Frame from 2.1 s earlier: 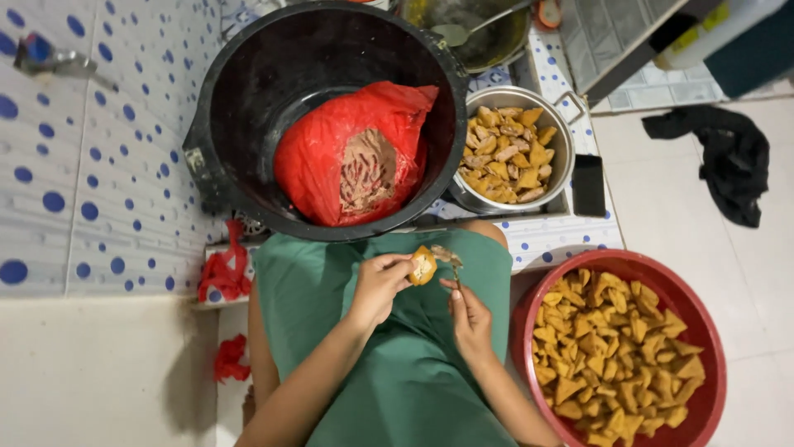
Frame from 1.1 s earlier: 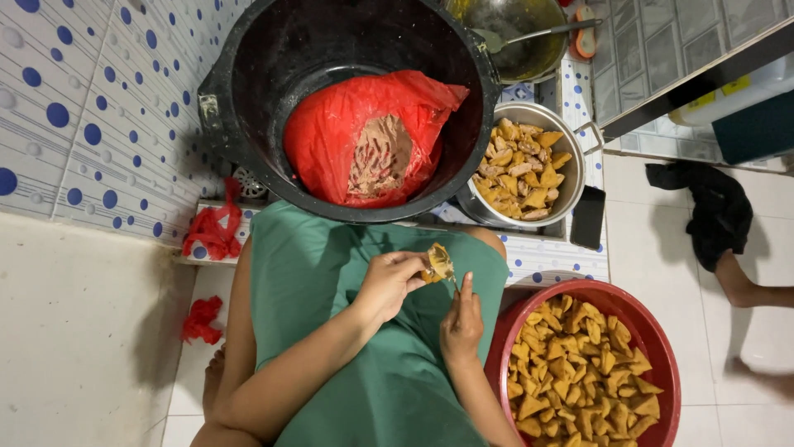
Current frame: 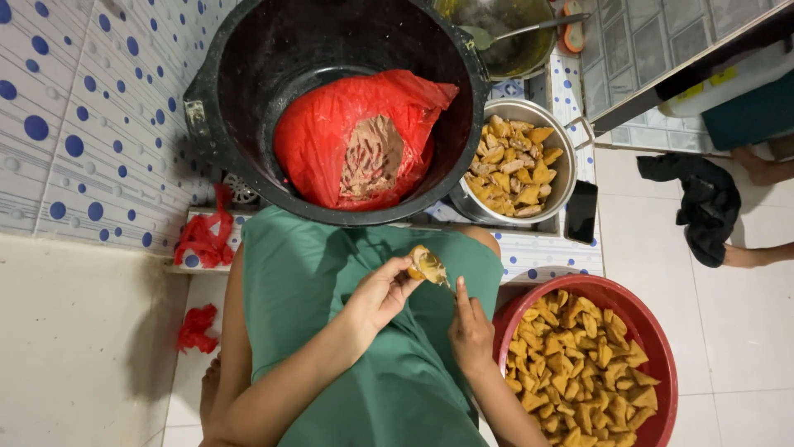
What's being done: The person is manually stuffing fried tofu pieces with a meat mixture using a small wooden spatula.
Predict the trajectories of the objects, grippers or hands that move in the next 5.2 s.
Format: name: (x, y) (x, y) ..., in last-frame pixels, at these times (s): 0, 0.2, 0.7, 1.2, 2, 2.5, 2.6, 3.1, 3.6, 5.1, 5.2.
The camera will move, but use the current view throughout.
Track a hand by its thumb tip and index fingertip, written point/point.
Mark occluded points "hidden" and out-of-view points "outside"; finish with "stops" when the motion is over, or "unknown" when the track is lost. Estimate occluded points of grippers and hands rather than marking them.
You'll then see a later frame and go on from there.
small gold spoon: (444, 282) (446, 284) (450, 277) (436, 289) (447, 275) (429, 275) (427, 270) (403, 154) hidden (369, 188) (368, 192)
fried tofu piece: (421, 262) (416, 258) (404, 247) (415, 265) (411, 274) (404, 270) (403, 268) (393, 261) (386, 255) (335, 192) (331, 194)
left hand: (408, 259)/(413, 257) (404, 257)/(409, 254) (395, 249)/(394, 237) (412, 271)/(408, 255) (408, 274)/(407, 263) (401, 269)/(399, 258) (400, 270)/(399, 258) (389, 262)/(387, 253) (381, 256)/(380, 249) (326, 193)/(326, 195) (323, 194)/(322, 197)
right hand: (461, 301)/(461, 283) (466, 307)/(465, 286) (470, 306)/(459, 310) (462, 312)/(452, 315) (466, 300)/(462, 296) (450, 299)/(446, 294) (448, 291)/(444, 288) (428, 174)/(419, 166) (398, 154)/(395, 128) (392, 213)/(386, 205) (389, 218)/(383, 207)

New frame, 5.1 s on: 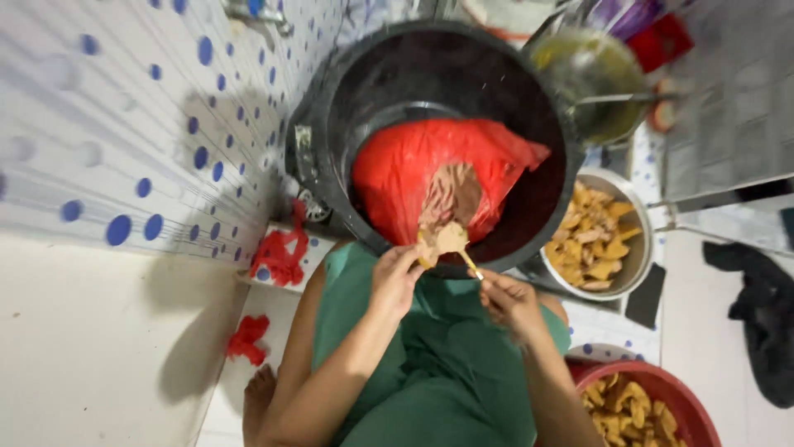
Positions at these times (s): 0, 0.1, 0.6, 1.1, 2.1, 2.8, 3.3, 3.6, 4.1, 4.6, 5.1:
small gold spoon: (463, 252) (465, 258) (479, 294) (480, 317) (503, 356) (515, 365) (541, 338) (548, 337) (624, 280) (663, 238) (686, 396)
fried tofu piece: (427, 248) (426, 250) (445, 278) (449, 284) (458, 310) (444, 301) (476, 356) (479, 363) (572, 295) (616, 262) (627, 254)
left hand: (419, 248)/(417, 249) (419, 250)/(416, 253) (444, 279)/(439, 281) (449, 282)/(450, 282) (471, 319)/(469, 310) (450, 305)/(453, 301) (485, 345)/(489, 347) (487, 355)/(488, 359) (475, 309)/(477, 311) (470, 300)/(473, 302) (451, 297)/(456, 298)
right hand: (484, 283)/(476, 271) (484, 290)/(477, 275) (490, 328)/(486, 309) (504, 357)/(495, 336) (533, 391)/(518, 375) (539, 394)/(528, 381) (524, 386)/(532, 352) (539, 389)/(537, 360) (607, 315)/(611, 305) (640, 258)/(654, 263) (642, 394)/(649, 410)

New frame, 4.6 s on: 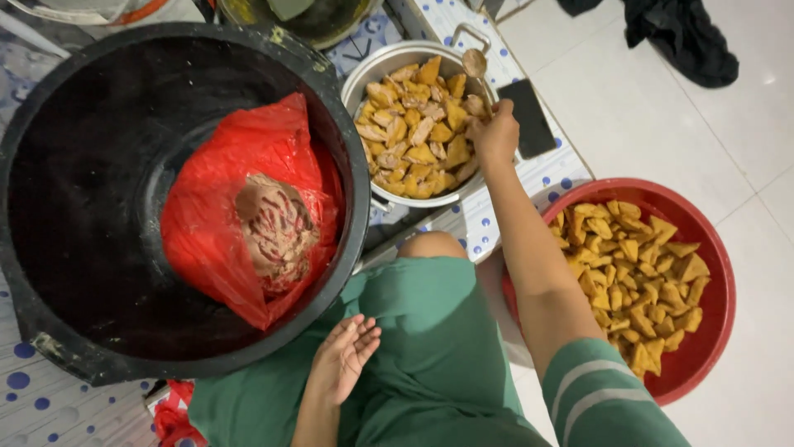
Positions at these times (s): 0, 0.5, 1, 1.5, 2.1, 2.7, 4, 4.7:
small gold spoon: (481, 79) (615, 213) (617, 291) (622, 269) (425, 353) (425, 346) (368, 364) (273, 233)
fried tofu piece: (474, 128) (477, 112) stops
fried tofu piece: hidden hidden hidden hidden (411, 368) (411, 395) (373, 414) (318, 365)
left hand: (352, 325)/(360, 319) (342, 329)/(353, 317) (338, 336)/(353, 327) (354, 367)/(361, 347) (399, 371)/(392, 356) (427, 422)/(407, 380) (365, 411)/(363, 399) (322, 377)/(316, 369)
right hand: (479, 119)/(494, 111) (577, 246)/(594, 253) (594, 318)/(602, 316) (599, 296)/(601, 294) (423, 388)/(426, 374) (413, 404)/(416, 386) (376, 413)/(375, 403) (305, 243)/(292, 228)

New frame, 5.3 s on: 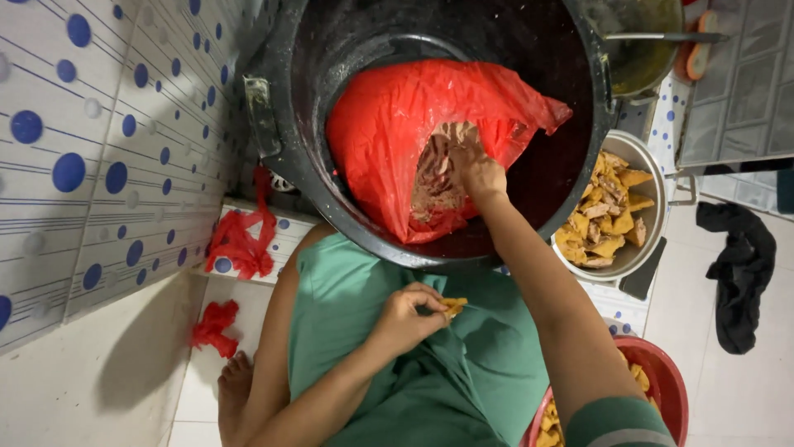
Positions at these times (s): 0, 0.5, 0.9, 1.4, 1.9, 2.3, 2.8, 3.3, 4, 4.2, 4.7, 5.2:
small gold spoon: (490, 186) (484, 185) (480, 184) (496, 268) (481, 292) (497, 311) (511, 342) (515, 371) (546, 343) (523, 340) (499, 346) (529, 350)
fried tofu piece: (453, 307) (450, 305) (443, 289) (463, 265) (465, 280) (454, 270) (471, 302) (463, 306) (478, 333) (480, 323) (470, 308) (456, 293)
left hand: (448, 318)/(445, 309) (445, 318)/(443, 306) (438, 296)/(435, 284) (459, 264)/(453, 263) (457, 281)/(455, 283) (441, 276)/(444, 267) (461, 316)/(456, 307) (454, 312)/(449, 301) (470, 338)/(475, 315) (468, 328)/(469, 307) (458, 314)/(463, 297) (447, 301)/(448, 283)
right hand: (474, 170)/(466, 146) (465, 176)/(463, 158) (506, 206)/(496, 193) (507, 310)/(506, 286) (499, 333)/(493, 312) (523, 355)/(518, 336) (539, 382)/(524, 359) (553, 410)/(533, 387) (565, 390)/(557, 368) (536, 390)/(535, 360) (512, 386)/(518, 373) (547, 395)/(549, 376)

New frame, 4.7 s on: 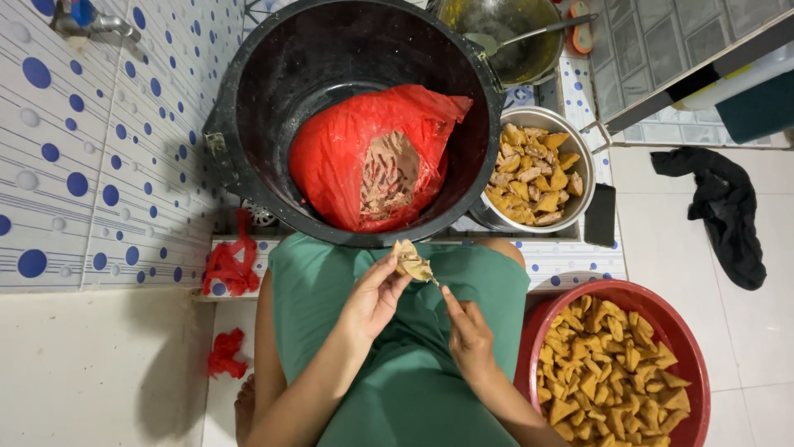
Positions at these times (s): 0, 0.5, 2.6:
small gold spoon: (432, 278) (449, 270) hidden
left hand: (394, 261)/(398, 250) (384, 255)/(386, 243) (320, 253)/(345, 222)
right hand: (455, 312)/(448, 293) (477, 306)/(467, 285) (578, 181)/(590, 162)

